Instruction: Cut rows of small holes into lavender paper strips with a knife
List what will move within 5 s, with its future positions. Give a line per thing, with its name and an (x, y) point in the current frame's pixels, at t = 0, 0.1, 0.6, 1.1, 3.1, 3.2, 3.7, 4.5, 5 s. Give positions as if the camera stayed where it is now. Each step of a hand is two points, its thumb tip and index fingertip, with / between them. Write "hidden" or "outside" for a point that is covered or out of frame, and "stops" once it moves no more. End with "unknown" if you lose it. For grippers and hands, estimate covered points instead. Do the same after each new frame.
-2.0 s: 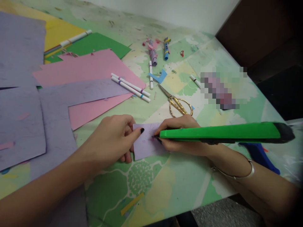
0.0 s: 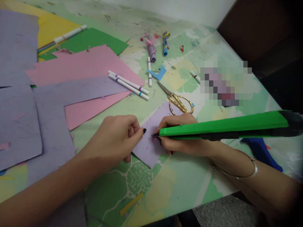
small lavender paper strip with a row of holes: (155, 132) (155, 133) (136, 102) (152, 138) hidden (151, 139) (152, 143) (153, 137) (152, 134)
green and black utility knife: (226, 127) (226, 126) (290, 96) (246, 125) (219, 140) (221, 141) (226, 151) (220, 149) (218, 149)
left hand: (143, 132)/(136, 142) (144, 132)/(137, 141) (122, 113)/(121, 120) (158, 186)/(163, 163) unknown
right hand: (161, 139)/(159, 140) (160, 140)/(159, 140) (231, 74)/(240, 74) (170, 119)/(167, 112) (160, 141)/(155, 141) (161, 141)/(154, 141) (160, 144)/(154, 145) (161, 144)/(160, 144) (161, 145)/(157, 145)

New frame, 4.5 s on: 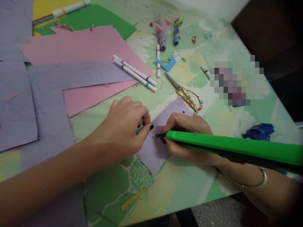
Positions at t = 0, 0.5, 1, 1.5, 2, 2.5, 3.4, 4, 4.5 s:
small lavender paper strip with a row of holes: (160, 131) (159, 128) (159, 129) (158, 128) (153, 127) (144, 129) (145, 134) (137, 151) (139, 160)
green and black utility knife: (238, 149) (236, 149) (235, 149) (237, 150) (241, 140) (241, 137) (242, 125) (242, 134) (241, 132)
left hand: (148, 125)/(146, 129) (146, 126)/(141, 132) (151, 123)/(142, 129) (151, 123)/(142, 130) (139, 108)/(133, 103) (125, 110)/(128, 98) (136, 116)/(137, 114) (130, 134)/(123, 134) (147, 127)/(136, 136)
right hand: (168, 139)/(168, 139) (168, 140)/(165, 140) (167, 139)/(167, 140) (168, 140)/(166, 141) (168, 137)/(162, 138) (168, 137)/(163, 137) (171, 137)/(164, 136) (169, 135)/(165, 135) (170, 136)/(166, 136)

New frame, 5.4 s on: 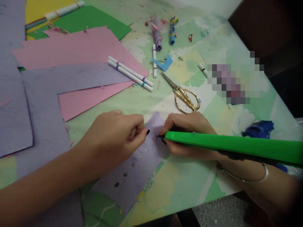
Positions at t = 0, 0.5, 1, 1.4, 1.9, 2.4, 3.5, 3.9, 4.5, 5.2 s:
small lavender paper strip with a row of holes: (135, 162) (135, 162) (134, 162) (135, 162) (135, 162) (134, 162) (148, 162) (148, 162) (151, 161) hidden
green and black utility knife: (238, 146) (238, 133) (237, 136) (236, 132) (235, 142) (238, 139) (239, 129) (239, 133) (241, 134) (176, 137)
left hand: (141, 129)/(131, 139) (143, 129)/(133, 139) (142, 129)/(133, 139) (142, 129)/(133, 139) (142, 129)/(134, 138) (142, 128)/(133, 138) (145, 124)/(131, 135) stops
right hand: (168, 139)/(165, 139) (168, 135)/(165, 136) (168, 137)/(166, 137) (168, 137)/(166, 136) (169, 139)/(166, 139) (169, 138)/(166, 138) (167, 135)/(161, 135) (167, 133)/(163, 135) (168, 134)/(164, 136) (182, 108)/(168, 95)

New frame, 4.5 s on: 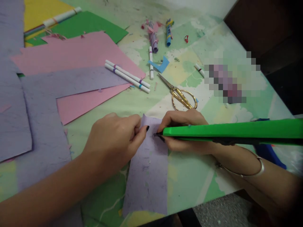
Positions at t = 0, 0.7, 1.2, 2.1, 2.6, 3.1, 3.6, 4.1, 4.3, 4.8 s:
small lavender paper strip with a row of holes: (149, 161) hidden (149, 93) (152, 97) (151, 97) (145, 97) (156, 105) (166, 99) (163, 107) (156, 115)
green and black utility knife: (236, 132) (173, 138) (171, 162) stops
right hand: (165, 135)/(161, 136) (179, 108)/(165, 96) (171, 132)/(167, 98) (160, 153)/(165, 132) (161, 153)/(165, 133) (161, 147)/(162, 138) (166, 142)/(169, 148) (177, 126)/(184, 131) (174, 135)/(176, 135) (166, 146)/(165, 140)

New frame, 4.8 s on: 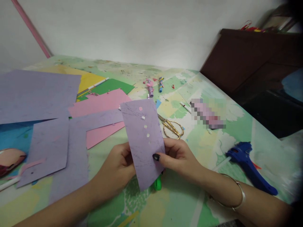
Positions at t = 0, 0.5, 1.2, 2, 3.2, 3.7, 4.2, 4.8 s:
small lavender paper strip with a row of holes: (146, 140) (147, 142) (147, 143) (156, 134) (151, 136) (133, 124) (135, 131) (142, 139)
green and black utility knife: (157, 182) (157, 182) (157, 182) (157, 182) (157, 182) (155, 159) (163, 139) (186, 125)
left hand: (158, 165)/(156, 163) (154, 158)/(155, 153) (155, 162)/(157, 160) (155, 153)/(159, 152) (156, 158)/(157, 138) (139, 137)/(137, 121) (136, 140)/(138, 128) (137, 162)/(145, 140)
right hand: (151, 159)/(153, 158) (155, 159)/(150, 159) (156, 161)/(153, 163) (161, 142)/(157, 142) (156, 147)/(155, 142) (164, 147)/(148, 141) (168, 130)/(168, 122) (168, 127)/(171, 131)

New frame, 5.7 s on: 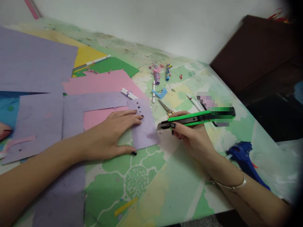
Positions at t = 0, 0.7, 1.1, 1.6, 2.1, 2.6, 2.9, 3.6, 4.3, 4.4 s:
small lavender paper strip with a row of holes: (143, 125) (141, 136) stops
green and black utility knife: (198, 118) (198, 119) (197, 119) (200, 116) (175, 125) (174, 125) (174, 126) (185, 116) (193, 120) (201, 122)
left hand: (136, 151)/(143, 124) (132, 153)/(142, 127) (140, 149)/(142, 127) (137, 128)/(134, 116) (144, 132)/(141, 131) (145, 129)/(142, 134) (141, 123)/(141, 127) (132, 117)/(120, 106) (136, 163)/(148, 140) (135, 169)/(147, 142)
right hand: (169, 123)/(171, 118) (172, 121)/(177, 122) (168, 124)/(170, 119) (172, 119)/(173, 121) (169, 130)/(167, 125) (168, 131)/(168, 126) (168, 131)/(167, 125) (175, 117)/(174, 109) (159, 143)/(161, 134) (159, 144)/(165, 137)

